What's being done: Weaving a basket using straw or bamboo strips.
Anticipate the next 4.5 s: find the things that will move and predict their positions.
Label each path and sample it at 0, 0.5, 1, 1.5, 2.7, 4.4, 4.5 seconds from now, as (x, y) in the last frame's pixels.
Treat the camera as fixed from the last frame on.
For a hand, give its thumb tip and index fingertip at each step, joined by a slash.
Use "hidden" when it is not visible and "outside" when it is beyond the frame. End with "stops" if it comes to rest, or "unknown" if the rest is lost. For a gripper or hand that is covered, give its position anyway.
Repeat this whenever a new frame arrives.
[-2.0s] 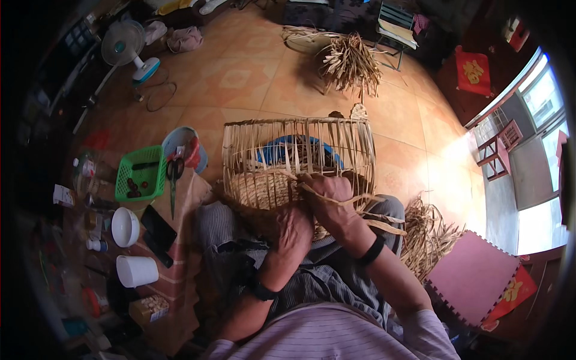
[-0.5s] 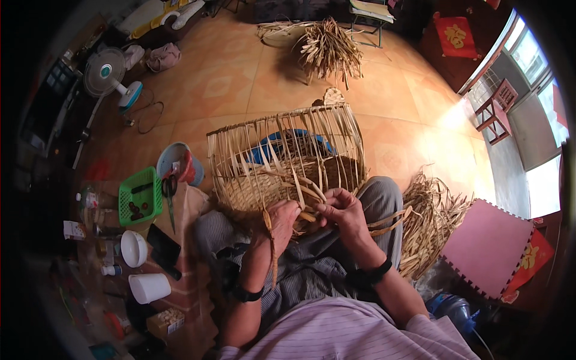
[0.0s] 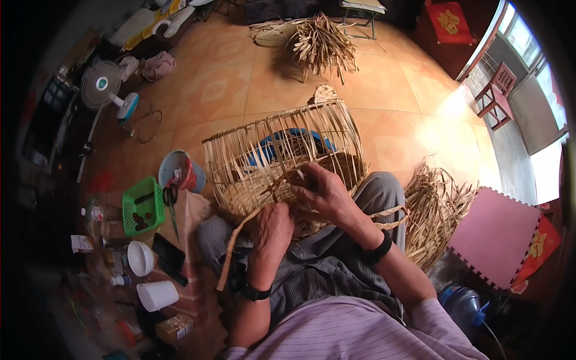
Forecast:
partly woven straw basket: (285, 166) (286, 164) (282, 172) (282, 173) (296, 163) (295, 158) (303, 154)
bunch of straw weaving strands: (290, 184) (305, 207) (317, 216) (343, 214) (331, 231) (328, 229) (335, 229)
single straw strip: hidden hidden hidden hidden (425, 249) (391, 265) (400, 263)
left hand: (292, 208)/(289, 210) (286, 213)/(292, 204) (296, 221)/(304, 201) (289, 212)/(303, 200) (274, 210)/(277, 200) (263, 213)/(262, 204) (271, 211)/(270, 201)
right hand: (292, 192)/(299, 176) (308, 220)/(317, 206) (325, 224)/(322, 225) (429, 174)/(418, 171) (439, 238)/(432, 245) (382, 273)/(382, 274) (397, 260)/(396, 263)

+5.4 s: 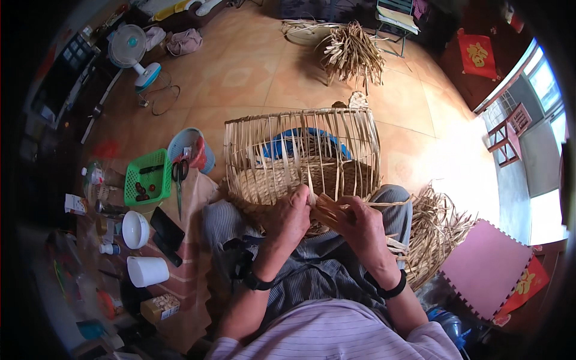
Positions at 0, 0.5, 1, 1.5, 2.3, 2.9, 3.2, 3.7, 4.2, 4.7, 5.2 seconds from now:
bunch of straw weaving strands: (331, 210) (331, 211) (332, 212) (340, 216) (351, 213) (343, 185) (335, 161) (330, 186) (323, 183) (333, 200) (342, 203)
single straw strip: (360, 205) (362, 233) (370, 220) (366, 214) hidden hidden hidden hidden hidden hidden hidden
left hand: (304, 206)/(304, 198) (308, 207)/(307, 195) (306, 214)/(308, 208) (311, 208)/(316, 201) (315, 218)/(318, 205) (316, 215)/(314, 196) (323, 219)/(315, 191) (320, 216)/(314, 207) (320, 220)/(312, 205) (327, 207)/(311, 208) (320, 205)/(308, 215)
right hand: (334, 215)/(341, 204) (322, 217)/(329, 209) (331, 221)/(343, 202) (334, 240)/(340, 233) (412, 212)/(392, 226) (344, 171)/(340, 179) (317, 178)/(315, 175) (316, 194)/(317, 188) (314, 195)/(313, 179) (352, 208)/(352, 203) (359, 195)/(354, 186)

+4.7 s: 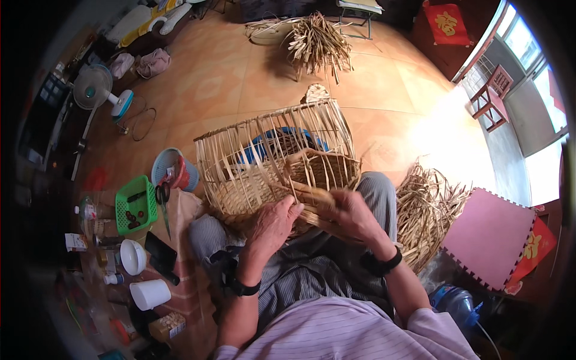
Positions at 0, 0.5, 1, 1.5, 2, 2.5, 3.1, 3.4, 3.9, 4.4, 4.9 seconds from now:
bunch of straw weaving strands: (311, 198) (320, 199) (300, 194) (303, 218) (312, 218) (296, 221) (338, 202) (317, 211) (290, 166) (289, 169) (275, 178)
left hand: (304, 206)/(290, 209) (298, 205)/(288, 217) (268, 205)/(258, 216) (259, 217)/(269, 201) (270, 223)/(274, 204) (275, 229)/(276, 206) (279, 215)/(275, 207) (277, 213)/(274, 208) (295, 225)/(274, 195) (284, 216)/(280, 210) (294, 225)/(284, 213)
right hand: (331, 202)/(331, 198) (337, 188)/(331, 180) (314, 176)/(305, 172) (345, 193)/(332, 211) (401, 192)/(395, 206) (306, 245)/(311, 232) (413, 206)/(397, 207) (300, 244)/(299, 236) (277, 186)/(276, 186) (278, 199)/(277, 191) (286, 203)/(280, 181)

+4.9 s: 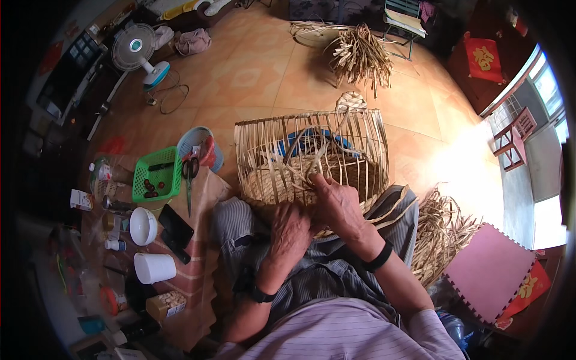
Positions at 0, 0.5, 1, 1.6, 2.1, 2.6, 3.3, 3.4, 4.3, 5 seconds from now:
bunch of straw weaving strands: (311, 175) (334, 197) (335, 193) (338, 224) (357, 223) (359, 223) (355, 218) (355, 218) (346, 221) (347, 211)
left hand: (320, 224)/(313, 211) (315, 209)/(313, 204) (316, 218)/(311, 202) (313, 219)/(321, 204) (310, 217)/(322, 192) (312, 216)/(320, 209) (311, 209)/(320, 199) (311, 209)/(320, 199) (308, 216)/(324, 204) (319, 215)/(321, 204)
right hand: (317, 202)/(315, 179) (340, 212)/(347, 199) (344, 211)/(347, 197) (347, 243)/(347, 248) (432, 213)/(419, 213) (437, 218)/(426, 222) (427, 218)/(419, 232) (430, 216)/(424, 226) (350, 258)/(357, 257) (338, 226)/(338, 210)

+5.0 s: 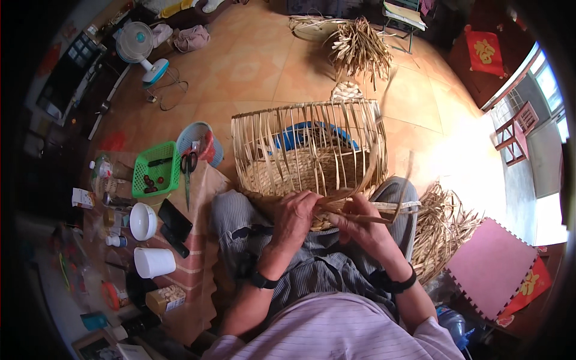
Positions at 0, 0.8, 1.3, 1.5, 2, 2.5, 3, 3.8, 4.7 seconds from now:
bunch of straw weaving strands: (347, 202) (338, 159) (319, 178) (322, 175) (337, 187) (342, 194) (360, 210) (347, 207) (367, 188)
left hand: (318, 207)/(321, 195) (318, 209)/(318, 185) (318, 210)/(323, 199) (316, 209)/(325, 195) (311, 209)/(327, 197) (299, 208)/(315, 193) (319, 205)/(331, 187) (321, 202)/(327, 192) (330, 205)/(327, 195)
right hand: (336, 218)/(337, 201) (323, 178)/(324, 174) (328, 190)/(328, 178) (334, 195)/(336, 178) (340, 212)/(345, 209) (346, 216)/(345, 228) (425, 204)/(414, 201) (352, 231)/(364, 215) (387, 218)/(376, 213)

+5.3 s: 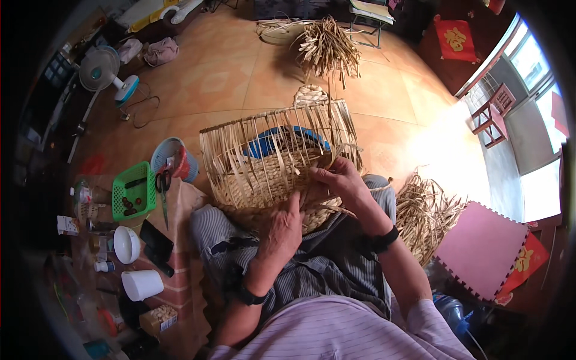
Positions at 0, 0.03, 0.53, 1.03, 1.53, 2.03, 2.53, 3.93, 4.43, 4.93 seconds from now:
bunch of straw weaving strands: (324, 169) (323, 169) (306, 181) (304, 176) (301, 174) (303, 180) (312, 181) (292, 192) (291, 202) (304, 215)
left hand: (301, 216)/(297, 201) (302, 217)/(298, 200) (303, 213)/(296, 200) (310, 216)/(307, 210) (313, 219)/(308, 206) (313, 221)/(308, 205) (312, 218)/(304, 191) (276, 200)/(269, 202) (259, 204)/(270, 189) (263, 204)/(279, 190)
right hand: (313, 168)/(310, 173) (312, 169)/(310, 173) (305, 182)/(306, 180) (302, 187)/(305, 184) (307, 185)/(306, 181) (310, 196)/(308, 177) (330, 169)/(333, 161) (291, 189)/(292, 190) (295, 204)/(295, 211) (344, 201)/(328, 207)

